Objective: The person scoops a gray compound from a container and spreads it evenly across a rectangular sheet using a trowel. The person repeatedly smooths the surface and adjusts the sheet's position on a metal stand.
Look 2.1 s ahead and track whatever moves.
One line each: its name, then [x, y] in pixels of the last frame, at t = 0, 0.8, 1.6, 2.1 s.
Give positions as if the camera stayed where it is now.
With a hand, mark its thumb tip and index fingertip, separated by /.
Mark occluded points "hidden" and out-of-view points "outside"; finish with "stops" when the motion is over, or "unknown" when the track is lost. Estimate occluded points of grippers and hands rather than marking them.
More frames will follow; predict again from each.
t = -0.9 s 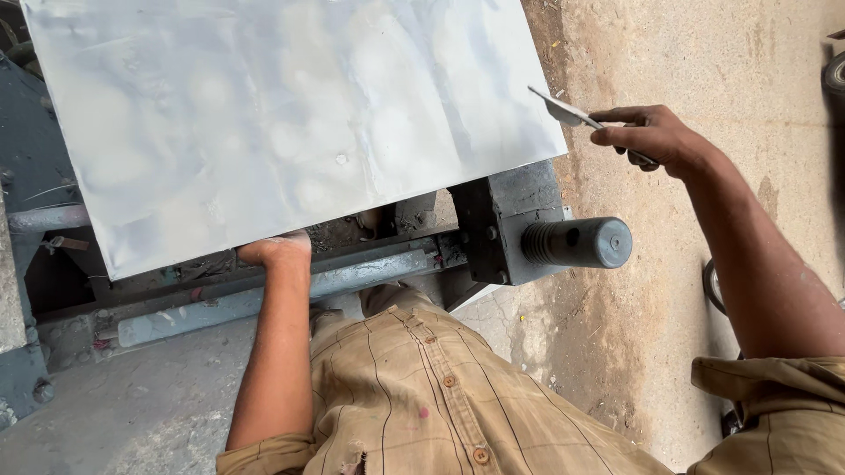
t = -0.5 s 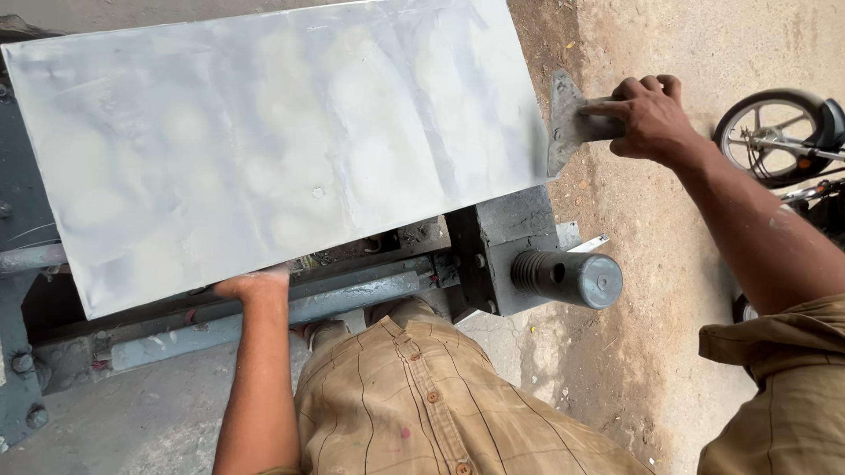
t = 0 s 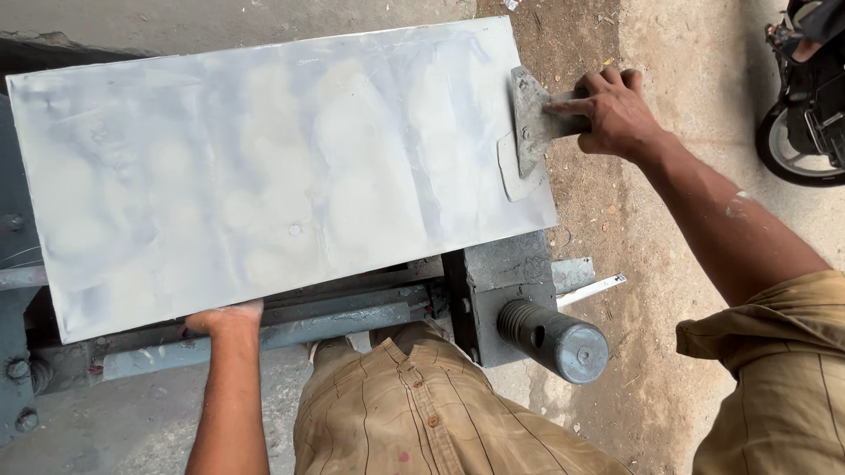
metal trowel: [539, 120] [542, 35] [486, 25] [503, 95]
right hand: [590, 147]/[551, 117] [574, 68]/[549, 30] [492, 52]/[509, 30] [517, 116]/[531, 102]

